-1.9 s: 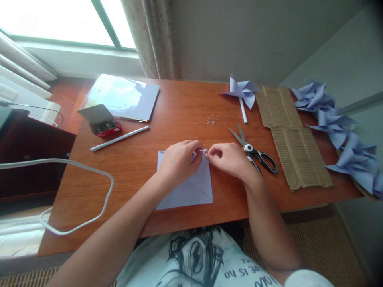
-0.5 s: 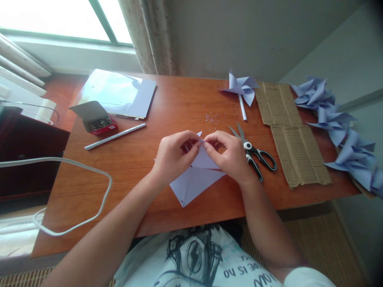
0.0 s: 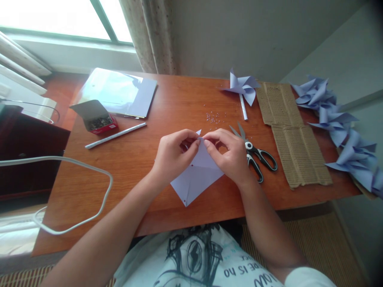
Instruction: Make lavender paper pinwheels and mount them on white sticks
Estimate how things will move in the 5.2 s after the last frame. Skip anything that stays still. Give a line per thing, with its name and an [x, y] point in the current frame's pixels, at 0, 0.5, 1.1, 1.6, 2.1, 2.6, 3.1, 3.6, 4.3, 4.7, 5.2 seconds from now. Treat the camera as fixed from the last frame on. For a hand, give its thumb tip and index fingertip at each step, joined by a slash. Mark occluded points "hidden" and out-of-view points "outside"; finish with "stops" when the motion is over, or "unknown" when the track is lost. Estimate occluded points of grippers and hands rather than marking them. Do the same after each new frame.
left hand: [199, 143]/[201, 144] [199, 139]/[198, 140] [197, 139]/[197, 140] [196, 139]/[198, 140] [195, 138]/[199, 139] [206, 144]/[201, 143] stops
right hand: [207, 142]/[201, 143] [207, 139]/[201, 140] [204, 143]/[196, 138] [203, 144]/[193, 137] [204, 142]/[195, 138] [205, 141]/[205, 141] [204, 140]/[205, 142] [203, 142]/[205, 144] [204, 142]/[205, 144] [243, 146]/[241, 138] [252, 163]/[257, 150]

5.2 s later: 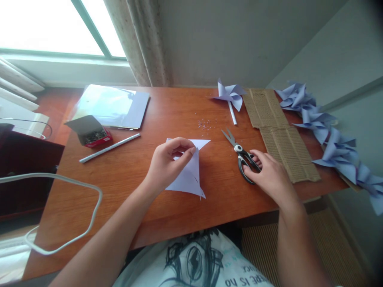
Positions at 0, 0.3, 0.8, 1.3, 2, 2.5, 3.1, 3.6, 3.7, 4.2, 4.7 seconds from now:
black and white scissors: [238, 148] [253, 142] [211, 155] [211, 155] [212, 155] [211, 154] [217, 128] [239, 138] [243, 143] [246, 148] [237, 143]
left hand: [197, 151]/[194, 153] [197, 150]/[194, 151] [197, 151]/[197, 149] [196, 153]/[197, 152] [194, 153]/[197, 152] [197, 152]/[197, 154] [191, 146]/[188, 148] [193, 146]/[189, 149] [193, 146]/[189, 149] [194, 147]/[189, 148] [193, 147]/[191, 145]
right hand: [245, 166]/[248, 153] [251, 164]/[250, 146] [211, 175]/[215, 148] [214, 172]/[218, 146] [215, 171]/[219, 146] [215, 171]/[217, 148] [226, 135]/[213, 143] [241, 157]/[243, 143] [246, 162]/[251, 149] [252, 165]/[254, 155] [245, 158]/[244, 147]

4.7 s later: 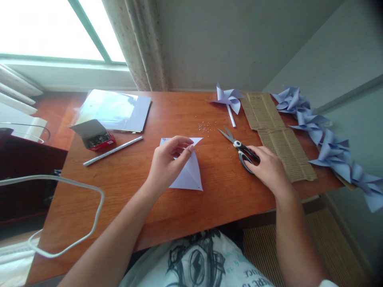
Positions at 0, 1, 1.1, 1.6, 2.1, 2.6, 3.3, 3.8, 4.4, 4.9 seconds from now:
lavender paper square with diagonal slits: [186, 167] [183, 168] [183, 169] [182, 169] [181, 171] [185, 160] [188, 151] [187, 154] [186, 154] [187, 160]
left hand: [195, 149]/[193, 147] [195, 148]/[190, 150] [195, 149]/[189, 151] [195, 148]/[190, 149] [194, 145]/[189, 152] [152, 123]/[154, 123] [166, 130]/[164, 134] [166, 130]/[162, 137] [163, 127]/[164, 136] [173, 133]/[170, 140]
right hand: [245, 159]/[244, 149] [190, 151]/[191, 153] [191, 150]/[191, 153] [190, 151]/[193, 153] [190, 153]/[190, 155] [200, 145]/[202, 145] [209, 138]/[211, 136] [209, 130]/[209, 137] [207, 129]/[208, 137] [203, 138]/[204, 139]

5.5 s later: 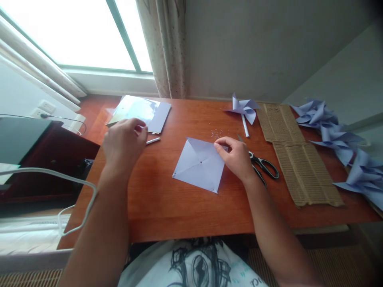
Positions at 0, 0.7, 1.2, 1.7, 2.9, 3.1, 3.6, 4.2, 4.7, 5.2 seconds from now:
small metal thumbtack: hidden hidden hidden [131, 128] [184, 140] stops
right hand: [217, 145]/[214, 147] [217, 146]/[214, 149] [217, 146]/[214, 149] [214, 150]/[212, 145] [216, 147]/[214, 148] [216, 148]/[213, 148] [216, 149]/[213, 149] [216, 149]/[213, 150] [215, 150]/[213, 152] [214, 152]/[213, 154]

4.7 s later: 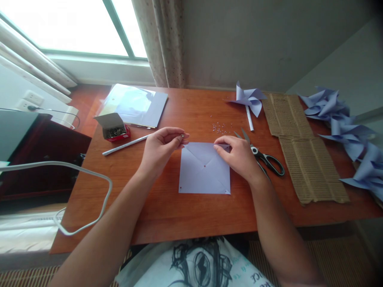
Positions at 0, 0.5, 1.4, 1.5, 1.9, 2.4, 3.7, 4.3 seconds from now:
lavender paper square with diagonal slits: [205, 167] [204, 167] [205, 157] [205, 157] [207, 159] [210, 156] [210, 155] [202, 146]
small metal thumbtack: [183, 136] [183, 137] [199, 151] [200, 152] [207, 159] [211, 156] [210, 155] [202, 146]
left hand: [186, 136]/[184, 133] [187, 136]/[184, 136] [205, 157]/[200, 161] [205, 156]/[201, 161] [207, 158]/[203, 159] [198, 143]/[204, 148] [203, 152]/[204, 152] [196, 145]/[196, 145]
right hand: [216, 146]/[214, 148] [216, 148]/[214, 150] [224, 139]/[226, 137] [224, 140]/[227, 137] [224, 140]/[226, 137] [226, 138]/[228, 136] [227, 136]/[227, 128] [229, 138]/[224, 134]

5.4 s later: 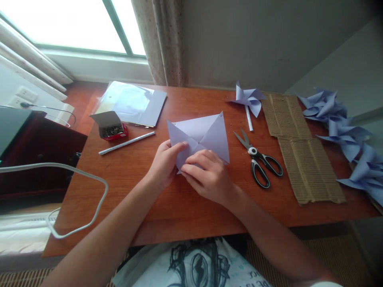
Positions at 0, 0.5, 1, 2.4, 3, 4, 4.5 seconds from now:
left hand: [191, 144]/[189, 146] [191, 142]/[189, 145] [192, 139]/[193, 143] [207, 151]/[198, 143] [205, 151]/[198, 144] [207, 152]/[200, 145] [207, 152]/[201, 146]
right hand: [185, 171]/[180, 173] [200, 157]/[195, 157] [204, 152]/[200, 153] [208, 148]/[202, 149] [211, 146]/[205, 146] [209, 148]/[207, 151] [209, 148]/[207, 151]

